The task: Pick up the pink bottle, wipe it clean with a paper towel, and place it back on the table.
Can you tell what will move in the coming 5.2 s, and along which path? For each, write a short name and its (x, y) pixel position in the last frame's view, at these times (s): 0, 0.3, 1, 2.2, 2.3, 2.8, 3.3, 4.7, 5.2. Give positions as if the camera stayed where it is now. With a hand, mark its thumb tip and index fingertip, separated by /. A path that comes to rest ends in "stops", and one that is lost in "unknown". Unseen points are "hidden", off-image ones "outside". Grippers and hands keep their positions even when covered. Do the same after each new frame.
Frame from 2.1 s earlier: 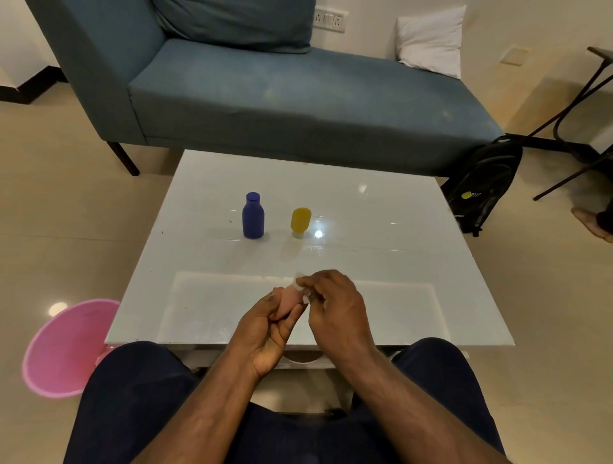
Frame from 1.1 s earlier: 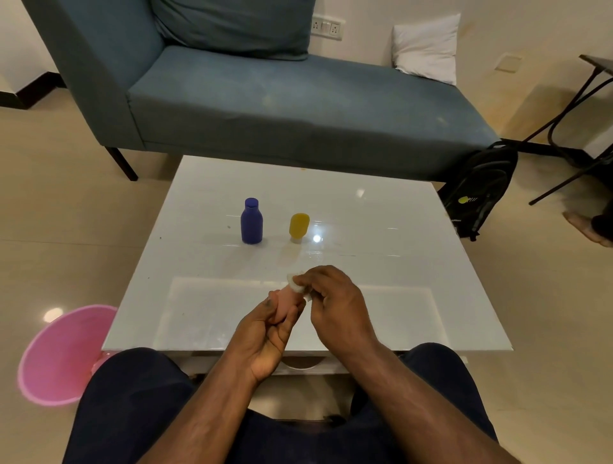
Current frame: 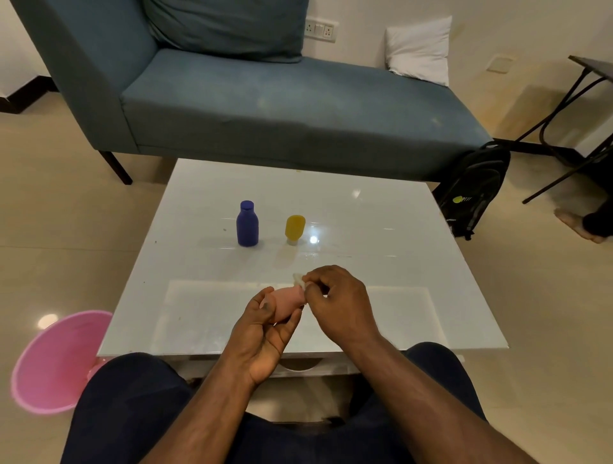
pink bottle: (284, 301) (279, 303) (276, 303) (278, 333) (274, 337) (280, 323) (276, 324) (277, 315) (278, 314)
white paper towel: (300, 283) (295, 288) (267, 324) (280, 302) (273, 312) (292, 309) (282, 310) (272, 323) (273, 329)
left hand: (274, 299)/(278, 289) (270, 291)/(278, 290) (271, 298)/(285, 297) (252, 292)/(289, 302) (251, 292)/(290, 302) (273, 293)/(284, 300) (278, 293)/(295, 303) (269, 293)/(301, 301) (255, 294)/(289, 291)
right hand: (309, 281)/(305, 276) (299, 293)/(296, 288) (279, 326)/(267, 320) (280, 312)/(277, 299) (274, 332)/(272, 316) (303, 309)/(296, 301) (291, 314)/(281, 307) (284, 334)/(274, 328) (280, 333)/(270, 329)

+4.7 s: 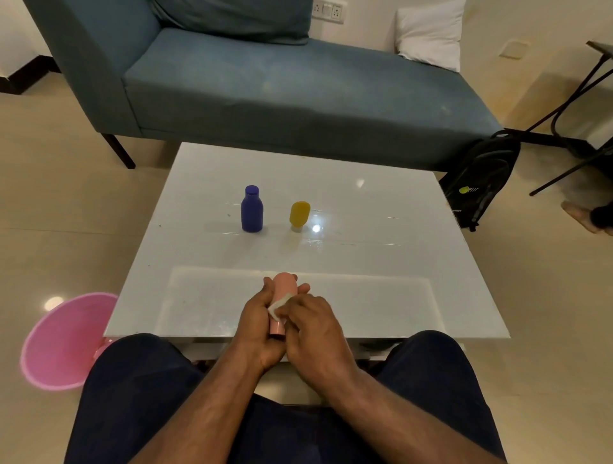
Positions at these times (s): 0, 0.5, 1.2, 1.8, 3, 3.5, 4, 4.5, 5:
pink bottle: (282, 299) (283, 298) (289, 313) (285, 314) (287, 298) (284, 295) (303, 306) (311, 307) (304, 308)
white paper towel: (277, 307) (278, 313) (290, 276) (279, 297) (289, 295) (292, 292) (304, 270) stops
left hand: (274, 278)/(305, 286) (260, 278)/(293, 277) (280, 276)/(305, 291) (281, 279)/(302, 289) (273, 279)/(293, 292) (274, 280)/(291, 288) (293, 286)/(301, 287) (302, 298)/(309, 286) (305, 301)/(303, 284)
right hand: (289, 318)/(279, 312) (285, 317)/(275, 313) (298, 274)/(292, 269) (292, 296)/(284, 290) (301, 297)/(290, 291) (303, 296)/(292, 290) (315, 269)/(303, 262) (324, 265)/(310, 261) (318, 270)/(310, 265)

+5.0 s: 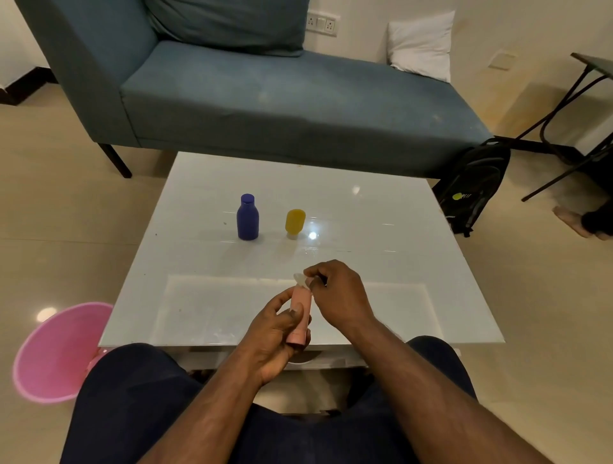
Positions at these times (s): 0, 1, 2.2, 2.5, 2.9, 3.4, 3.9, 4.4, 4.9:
pink bottle: (300, 315) (287, 308) (274, 314) (262, 314) (262, 316) (265, 312) (280, 319) (284, 313) (302, 328)
white paper towel: (302, 280) (293, 307) (284, 315) (269, 322) (277, 315) (273, 315) (287, 286) (293, 297) (299, 306)
left hand: (301, 308)/(299, 291) (286, 300)/(283, 288) (277, 289)/(278, 289) (263, 295)/(276, 300) (262, 300)/(266, 293) (266, 293)/(275, 286) (280, 292)/(294, 286) (283, 289)/(302, 294) (313, 339)/(312, 339)
right hand: (312, 277)/(305, 272) (300, 310)/(296, 303) (296, 317)/(285, 312) (281, 332)/(268, 328) (282, 326)/(274, 321) (284, 320)/(276, 315) (296, 287)/(289, 282) (297, 294)/(293, 288) (307, 314)/(297, 291)

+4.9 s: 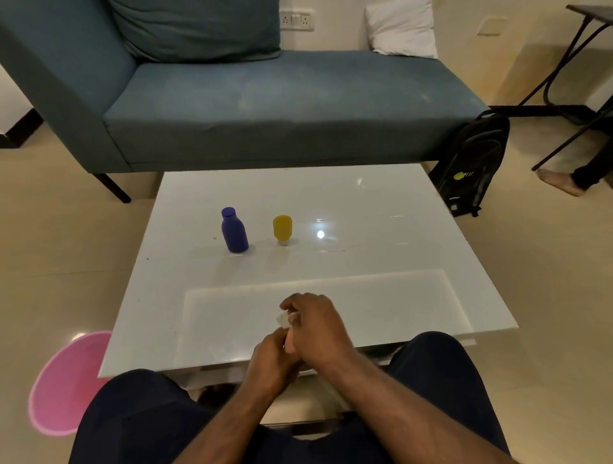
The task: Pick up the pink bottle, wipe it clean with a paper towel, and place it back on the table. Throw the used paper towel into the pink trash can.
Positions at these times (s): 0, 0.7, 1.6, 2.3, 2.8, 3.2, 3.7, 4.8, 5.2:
pink bottle: (289, 341) (305, 299) (324, 221) stops
white paper towel: (284, 319) (336, 288) (349, 267) (348, 268) (348, 264) (335, 269) (322, 282) (287, 313) (239, 297)
left hand: (305, 349)/(303, 349) (310, 312)/(297, 294) (317, 235)/(322, 229) (320, 234)/(318, 225) (323, 255)/(326, 256) (326, 271)/(331, 270) (311, 277)/(315, 275) (280, 309)/(279, 315) (224, 297)/(227, 297)
right hand: (293, 326)/(280, 303) (344, 282)/(341, 269) (354, 268)/(353, 255) (352, 266)/(352, 255) (351, 264)/(352, 254) (345, 264)/(344, 257) (326, 276)/(326, 268) (292, 295)/(291, 291) (249, 281)/(256, 265)

